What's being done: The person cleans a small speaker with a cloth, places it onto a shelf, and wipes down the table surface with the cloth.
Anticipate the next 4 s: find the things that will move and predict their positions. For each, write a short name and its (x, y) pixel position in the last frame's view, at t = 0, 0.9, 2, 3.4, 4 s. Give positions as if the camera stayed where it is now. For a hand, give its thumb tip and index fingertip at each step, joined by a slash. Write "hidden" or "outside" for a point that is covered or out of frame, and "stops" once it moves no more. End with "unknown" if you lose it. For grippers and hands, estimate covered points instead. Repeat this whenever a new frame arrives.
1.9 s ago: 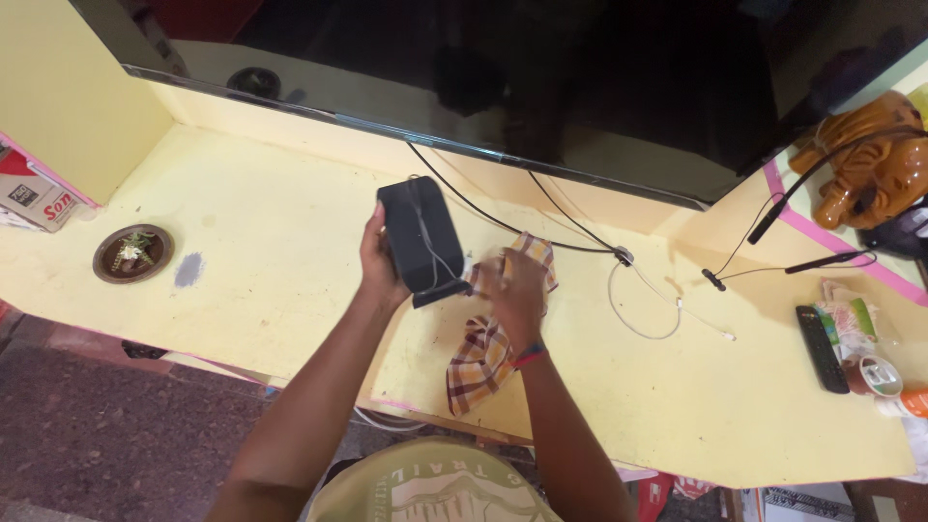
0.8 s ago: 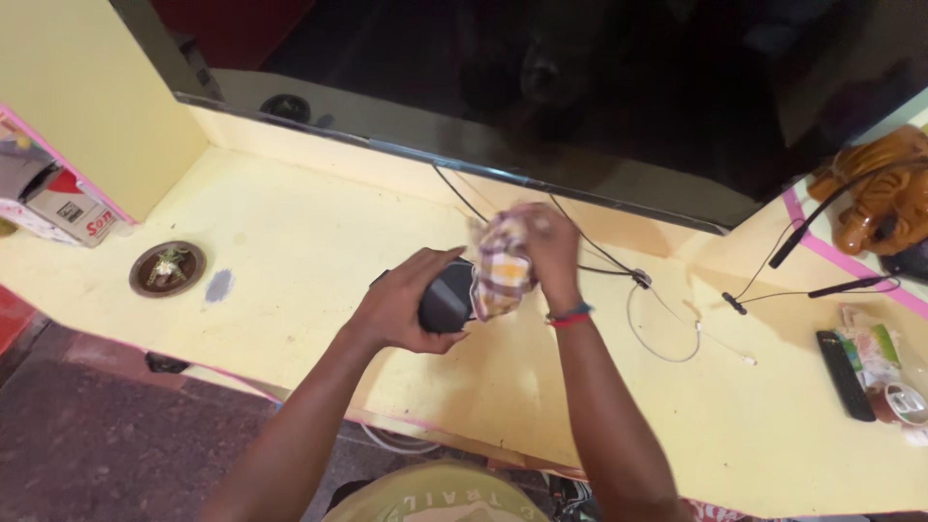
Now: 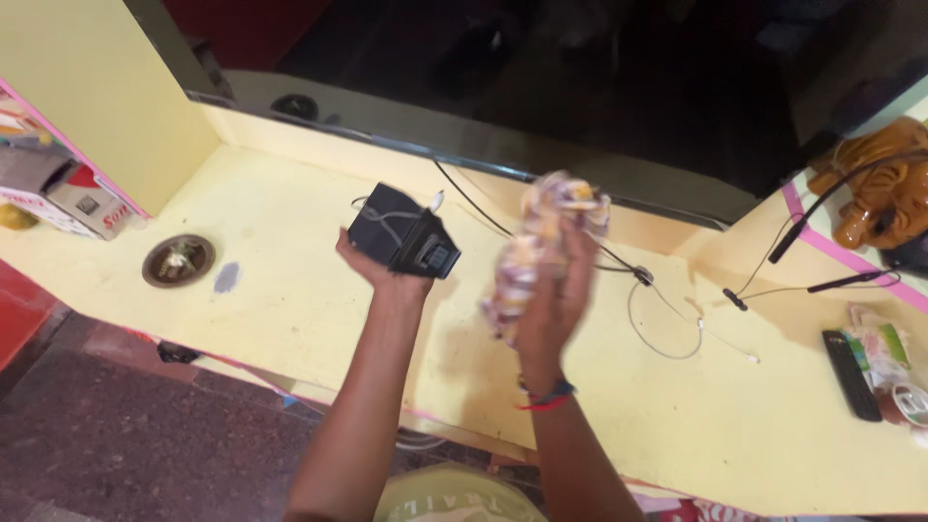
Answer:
small black speaker with wrapped cord: (399, 232) (405, 256) outside hidden hidden
checkered cloth: (544, 246) (486, 313) hidden hidden hidden
left hand: (342, 230)/(383, 198) (347, 238)/(404, 218) outside unknown
right hand: (547, 259)/(551, 231) (517, 291)/(520, 284) outside unknown

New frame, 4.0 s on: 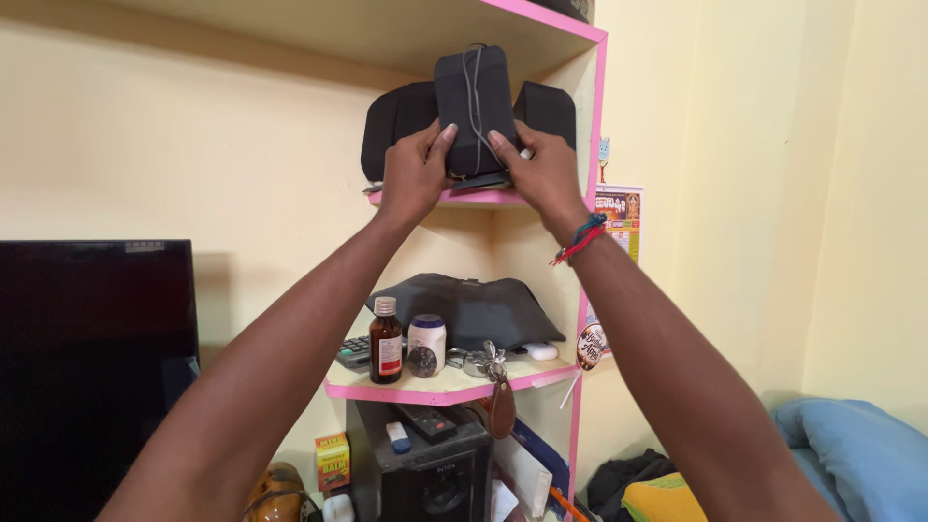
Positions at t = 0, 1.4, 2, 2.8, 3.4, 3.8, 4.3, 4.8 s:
small black speaker with wrapped cord: (474, 113) (482, 131) (485, 128) (492, 134) (485, 118) (475, 153) (475, 153) hidden
left hand: (453, 127)/(456, 112) (510, 158)/(457, 148) (513, 156)/(456, 136) (512, 163)/(457, 131) (515, 157)/(440, 117) (475, 162)/(414, 119) (370, 426)/(362, 359) outside
right hand: (494, 135)/(503, 126) (524, 178)/(537, 182) (519, 176)/(530, 180) (528, 144)/(568, 136) (523, 152)/(578, 137) (548, 163)/(585, 145) (374, 469)/(356, 377) outside

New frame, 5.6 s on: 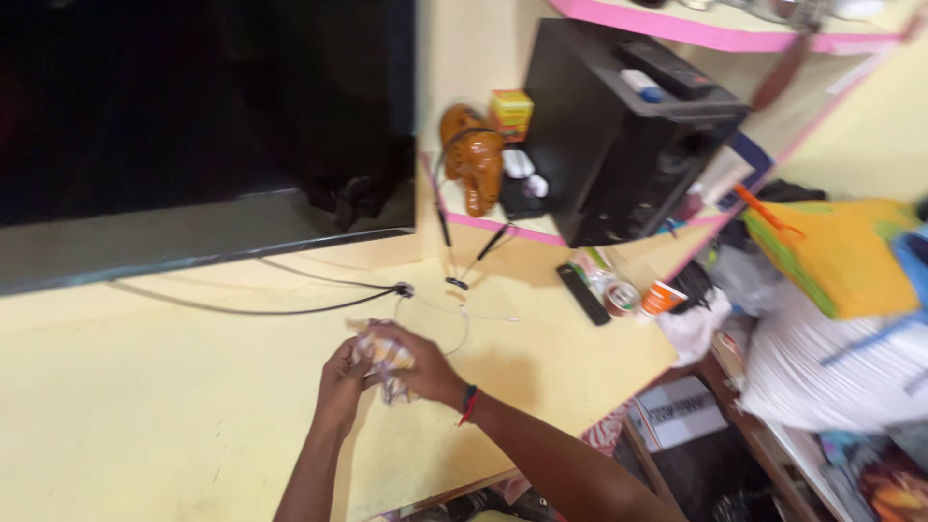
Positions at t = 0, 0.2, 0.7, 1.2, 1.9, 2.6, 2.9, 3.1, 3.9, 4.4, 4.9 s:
checkered cloth: (381, 357) (472, 336) (694, 237) (675, 320) (498, 379) (555, 345) (562, 341) (570, 338) (576, 333) (608, 328) (595, 311)
plastic packet of cotton swabs: (596, 271) (596, 271) (596, 271) (596, 271) (596, 271) (602, 272) (603, 271) (614, 273) (504, 330) (519, 324) (545, 351)
left hand: (369, 357)/(375, 339) (426, 340)/(432, 332) (520, 334)/(527, 328) (543, 337)/(541, 313) (471, 384)/(449, 360) (535, 365)/(509, 347) (545, 365)/(515, 345) (547, 365)/(503, 342) (477, 308)/(505, 293) (501, 300)/(528, 290) (559, 368)/(542, 318)
right hand: (378, 371)/(370, 327) (471, 354)/(468, 322) (633, 256)/(667, 230) (603, 328)/(628, 300) (503, 404)/(505, 349) (612, 277)/(618, 271) (612, 265)/(615, 259) (624, 266)/(624, 260) (570, 330)/(564, 340) (592, 341)/(579, 331) (566, 317)/(558, 314)

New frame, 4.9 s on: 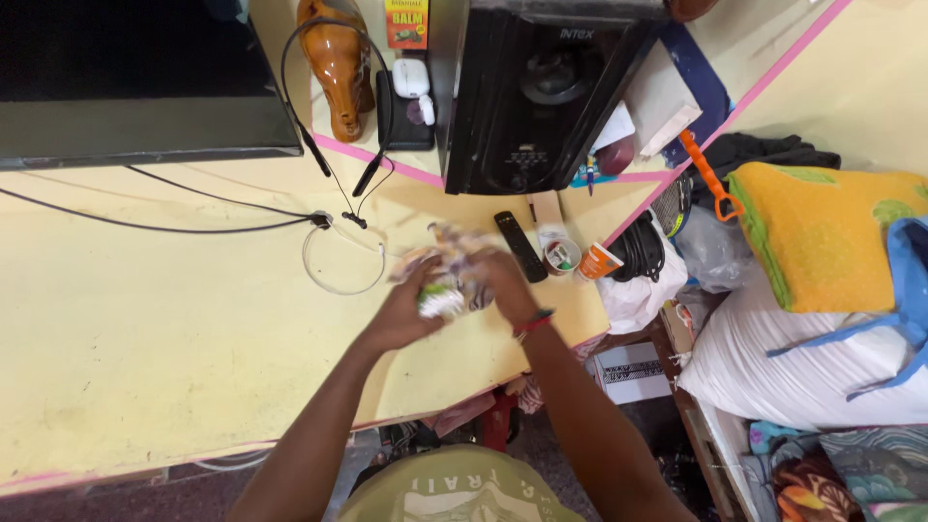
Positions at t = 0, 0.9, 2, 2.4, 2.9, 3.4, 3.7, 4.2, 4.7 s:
checkered cloth: (452, 261) (496, 251) (470, 264) stops
plastic packet of cotton swabs: (439, 299) (448, 287) (547, 280) (639, 262) (755, 166) (705, 175) (754, 177) (714, 150) (725, 177)
left hand: (445, 320)/(437, 262) (422, 264)/(446, 260) (504, 294)/(496, 245) (589, 318)/(594, 248) (661, 274)/(655, 197) (623, 267)/(627, 218) (635, 246)/(655, 185) (610, 231)/(625, 170) (568, 218)/(627, 158)
right hand: (465, 264)/(462, 260) (471, 313)/(464, 269) (491, 298)/(507, 256) (620, 275)/(624, 245) (759, 170)/(777, 148) (721, 179)/(729, 166) (779, 185)/(790, 175) (713, 170)/(737, 154) (720, 195)/(750, 176)

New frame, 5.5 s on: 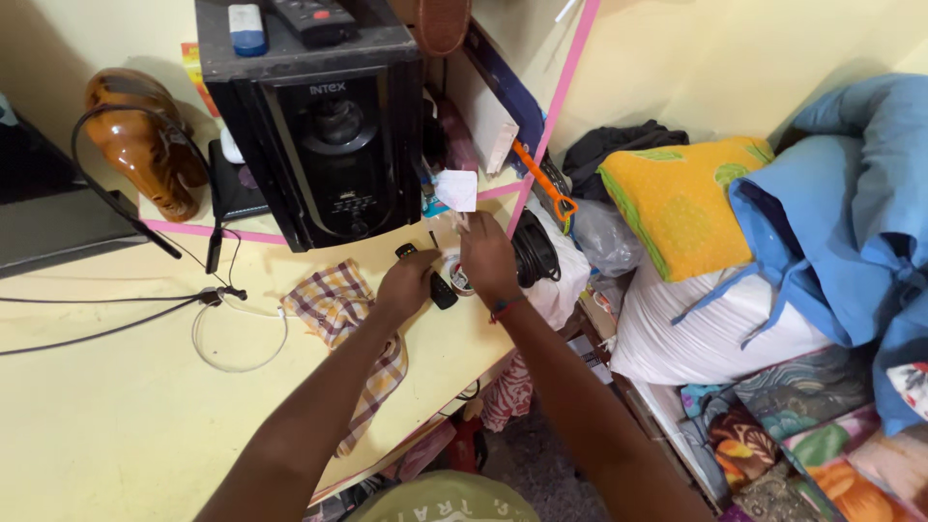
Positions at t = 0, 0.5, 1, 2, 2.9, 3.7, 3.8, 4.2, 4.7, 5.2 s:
checkered cloth: (338, 312) (338, 312) (338, 312) (338, 312) (338, 312) (282, 359) (271, 376) (228, 426) (278, 409) (77, 469)
left hand: (428, 271)/(437, 252) (433, 258)/(444, 245) (438, 228)/(433, 214) (442, 263)/(440, 235) (402, 263)/(391, 238) (319, 312)/(323, 311) (318, 320)/(317, 325) (285, 367)/(294, 348) (229, 412)/(227, 394) (88, 480)/(67, 467)
right hand: (462, 231)/(465, 212) (458, 212)/(461, 204) (464, 215)/(459, 205) (466, 231)/(465, 231) (398, 298)/(401, 277) (359, 314)/(347, 307) (350, 331)/(338, 322) (339, 364)/(329, 366) (358, 377)/(352, 366) (228, 430)/(204, 415)

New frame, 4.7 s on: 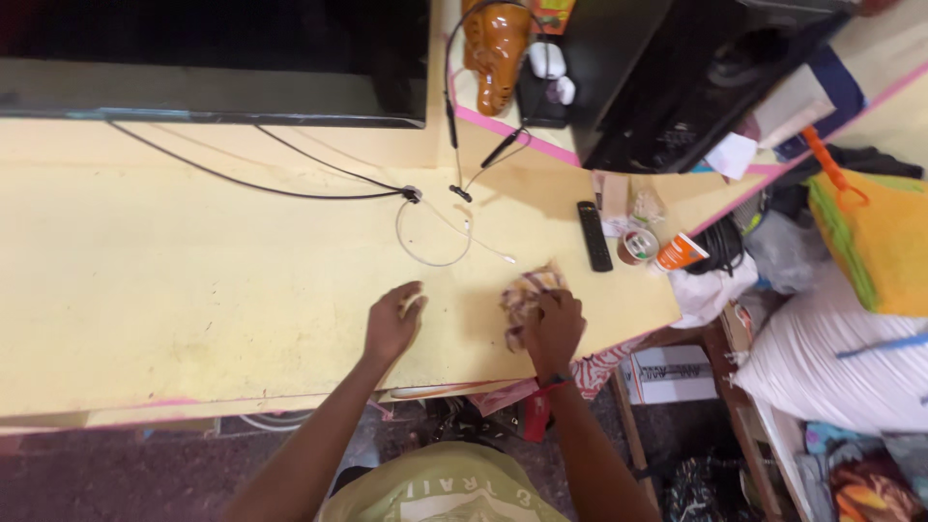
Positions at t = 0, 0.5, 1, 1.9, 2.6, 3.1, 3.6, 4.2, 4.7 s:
checkered cloth: (532, 300) (383, 279) (207, 216) (23, 186) outside outside outside outside outside
left hand: (424, 298)/(419, 284) (327, 310)/(309, 295) (196, 345)/(153, 326) outside outside (35, 330)/(12, 296) (8, 300)/outside outside outside
right hand: (529, 308)/(527, 297) (412, 314)/(398, 295) (353, 263)/(364, 242) (271, 203)/(280, 187) (226, 216)/(218, 201) (226, 267)/(232, 249) (128, 215)/(98, 195) (116, 231)/(102, 206) outside

